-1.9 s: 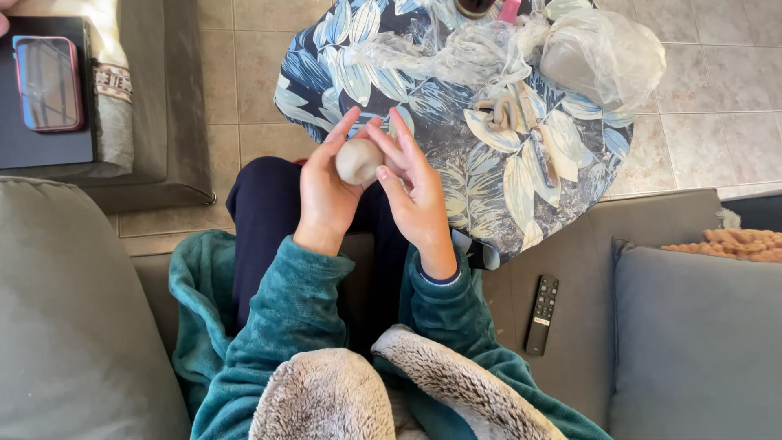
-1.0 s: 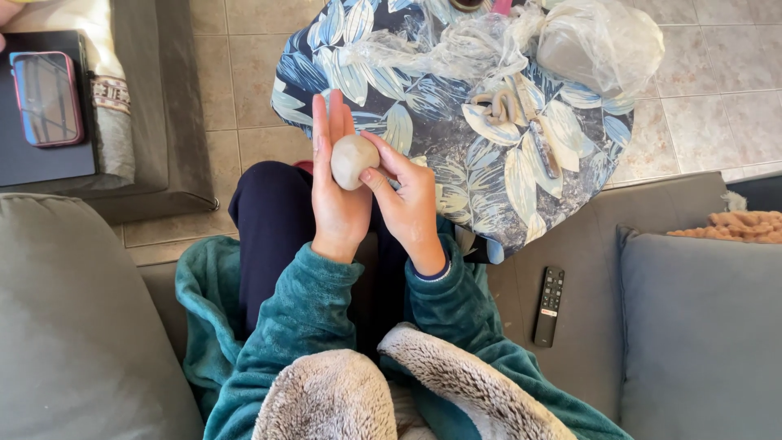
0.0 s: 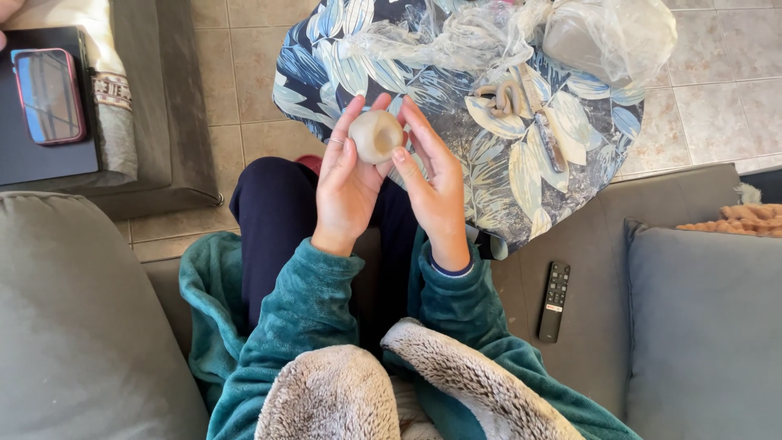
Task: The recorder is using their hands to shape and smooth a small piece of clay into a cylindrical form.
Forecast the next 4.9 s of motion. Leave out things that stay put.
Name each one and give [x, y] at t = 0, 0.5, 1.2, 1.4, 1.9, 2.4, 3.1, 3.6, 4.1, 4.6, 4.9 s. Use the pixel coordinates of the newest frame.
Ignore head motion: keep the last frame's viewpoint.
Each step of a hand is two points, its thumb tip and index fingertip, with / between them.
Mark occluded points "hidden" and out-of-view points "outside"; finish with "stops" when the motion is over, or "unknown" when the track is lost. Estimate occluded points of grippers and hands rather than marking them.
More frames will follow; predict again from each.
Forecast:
small grey clay piece: [376, 136] [378, 149] [378, 151] [350, 173] [342, 175] [347, 171] [345, 166] [347, 168] [356, 172] [370, 154] [348, 161]
left hand: [343, 136]/[360, 95] [350, 149]/[374, 111] [362, 147]/[356, 98] [318, 148]/[356, 146] [312, 147]/[343, 155] [325, 144]/[347, 150] [327, 136]/[344, 95] [324, 141]/[342, 104] [343, 142]/[358, 104] [340, 141]/[367, 113] [315, 134]/[347, 129]
right hand: [397, 150]/[407, 106] [388, 159]/[395, 117] [407, 158]/[396, 123] [381, 174]/[371, 131] [351, 183]/[354, 130] [358, 177]/[355, 142] [352, 174]/[352, 134] [369, 177]/[358, 132] [365, 182]/[355, 145] [388, 152]/[383, 127] [373, 174]/[371, 131]

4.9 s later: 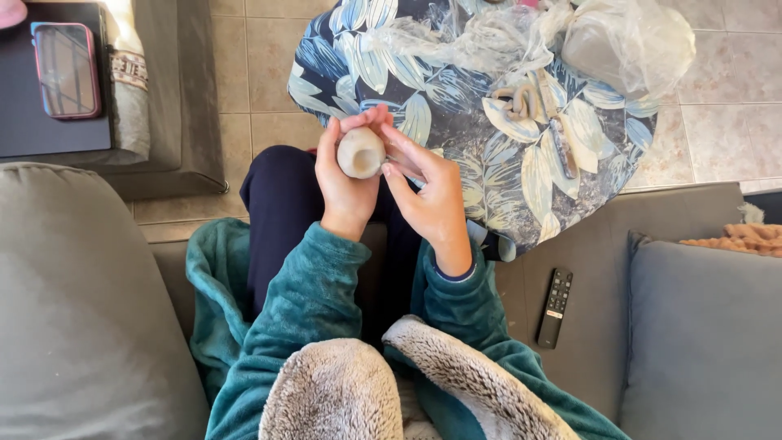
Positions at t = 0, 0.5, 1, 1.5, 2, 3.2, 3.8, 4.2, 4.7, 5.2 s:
small grey clay piece: [360, 153] [377, 162] [369, 167] [389, 163] [408, 151] [394, 150] [394, 148] [399, 158] [395, 150] [390, 149]
left hand: [328, 123]/[362, 120] [349, 124]/[386, 123] [337, 139]/[368, 135] [348, 123]/[386, 100] [428, 161]/[404, 117] [403, 150]/[391, 123] [404, 152]/[393, 119] [406, 167]/[404, 130] [395, 153]/[395, 120] [400, 155]/[389, 118]
right hand: [387, 167]/[388, 123] [385, 170]/[389, 135] [387, 167]/[386, 143] [397, 173]/[405, 130] [423, 156]/[428, 127] [407, 153]/[405, 120] [398, 162]/[404, 114] [404, 168]/[408, 132] [409, 148]/[408, 122] [405, 158]/[405, 116]

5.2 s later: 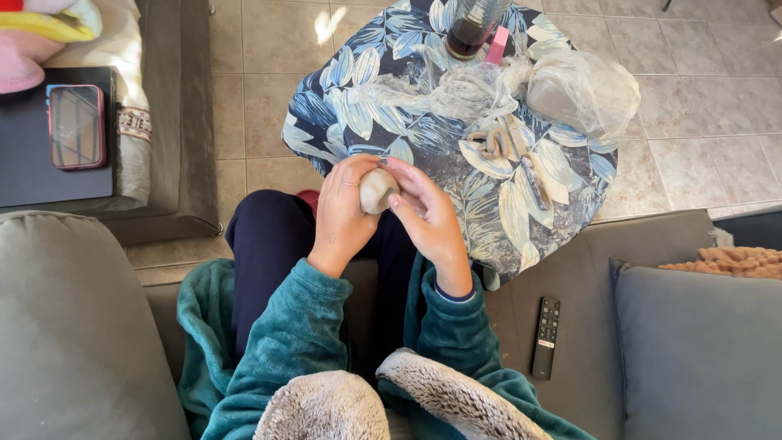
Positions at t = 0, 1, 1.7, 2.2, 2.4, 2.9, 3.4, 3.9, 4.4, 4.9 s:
small grey clay piece: [378, 191] [388, 200] [371, 210] [369, 210] [370, 211] [372, 213] [364, 213] [364, 206] [368, 203] [360, 206]
left hand: [387, 195]/[374, 164] [357, 166]/[387, 145] [362, 178]/[380, 176] [352, 182]/[366, 187] [354, 183]/[369, 189] [355, 185]/[367, 191] [343, 188]/[359, 186] [341, 180]/[355, 170] [332, 178]/[348, 160] [343, 179]/[349, 153]
right hand: [392, 197]/[390, 162] [406, 197]/[401, 161] [387, 212]/[374, 161] [371, 212]/[370, 165] [370, 215]/[370, 169] [372, 209]/[365, 182] [375, 216]/[362, 161] [377, 206]/[367, 179] [389, 208]/[377, 169] [363, 219]/[365, 177]

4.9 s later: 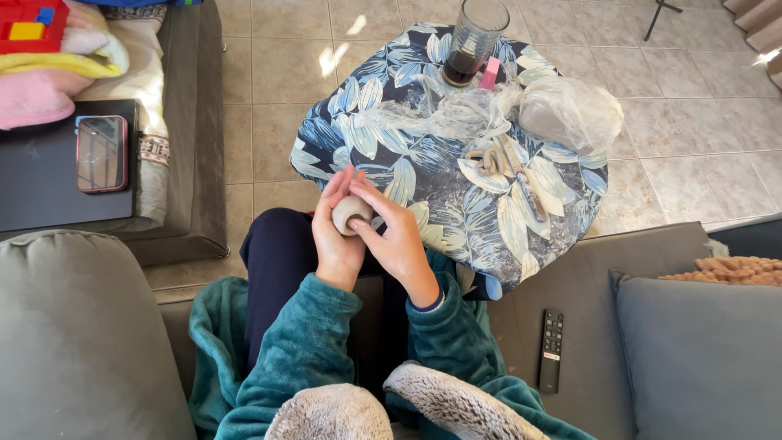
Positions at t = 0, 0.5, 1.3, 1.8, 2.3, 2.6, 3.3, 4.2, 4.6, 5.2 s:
small grey clay piece: [352, 215] [356, 216] [355, 213] [353, 215] [392, 209] [366, 220] [343, 190] [335, 213] [338, 208] [365, 215]
left hand: [336, 191]/[341, 168] [338, 198]/[335, 162] [336, 182]/[358, 175] [333, 197]/[347, 161] [374, 198]/[391, 179] [348, 186]/[373, 189] [311, 174]/[325, 178] [314, 185]/[325, 193] [304, 188]/[317, 193] [337, 191]/[351, 202]
right hand: [354, 225]/[354, 186] [364, 219]/[361, 191] [373, 214]/[365, 182] [367, 219]/[362, 191] [413, 208]/[403, 168] [408, 200]/[423, 154] [346, 216]/[344, 185] [357, 229]/[336, 226] [354, 223]/[367, 170] [373, 223]/[374, 193]

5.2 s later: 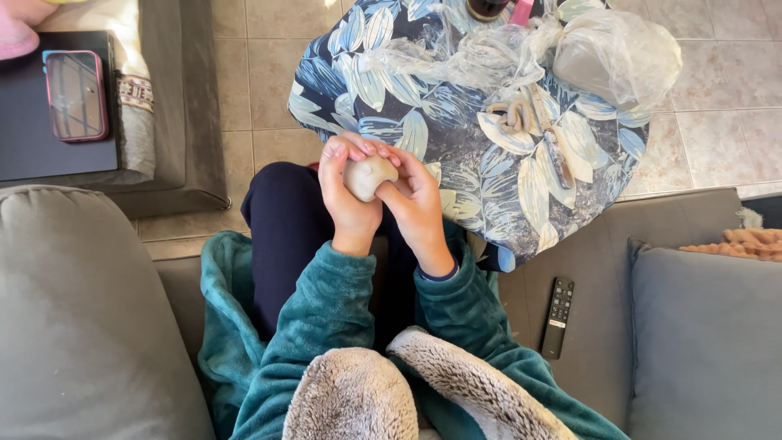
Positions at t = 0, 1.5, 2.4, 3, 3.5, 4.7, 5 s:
small grey clay piece: [369, 176] [356, 158] [348, 160] [364, 164] [369, 157] [375, 144] [388, 138]
left hand: [338, 149]/[354, 161] [323, 131]/[341, 134] [314, 151]/[334, 149] [338, 170]/[355, 154] [338, 133]/[356, 132] [365, 147]/[380, 116] [289, 128]/[312, 104]
right hand: [378, 185]/[380, 150] [386, 174]/[388, 123] [394, 182]/[375, 122] [385, 219]/[348, 175] [402, 169]/[401, 118] [397, 153]/[379, 111] [422, 142]/[394, 105]

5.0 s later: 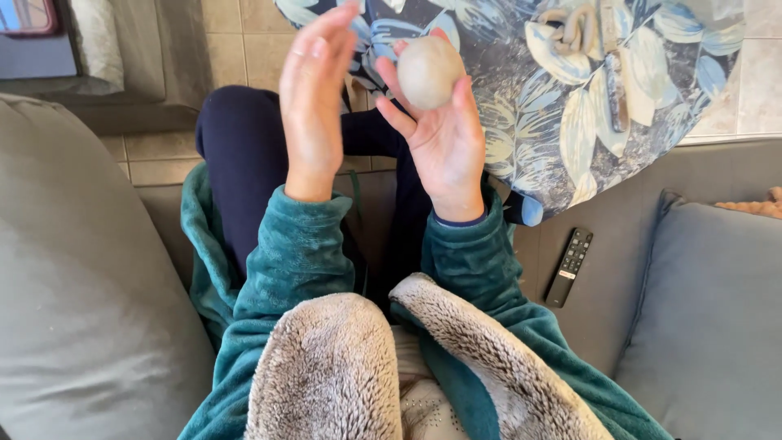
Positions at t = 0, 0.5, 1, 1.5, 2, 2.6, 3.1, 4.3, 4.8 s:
small grey clay piece: [429, 72] [513, 107] [527, 109] [540, 102] [532, 95] [602, 27] [621, 31] [583, 26] [570, 36]
small table with blue leaf-print cover: [507, 27] [511, 9] [501, 2] outside stops
left hand: [314, 48]/[342, 20] [373, 39]/[379, 57] [355, 91]/[366, 87] [369, 70]/[318, 31] [517, 138]/[542, 78] [625, 41]/outside [616, 40]/outside [609, 35]/outside [609, 45]/outside
right hand: [471, 79]/[439, 30] [575, 96]/[528, 69] [575, 76]/[539, 78] [571, 60]/[545, 68] [542, 56]/[550, 35] [633, 39]/outside [625, 41]/[644, 5] [569, 58]/outside [602, 36]/[592, 5]

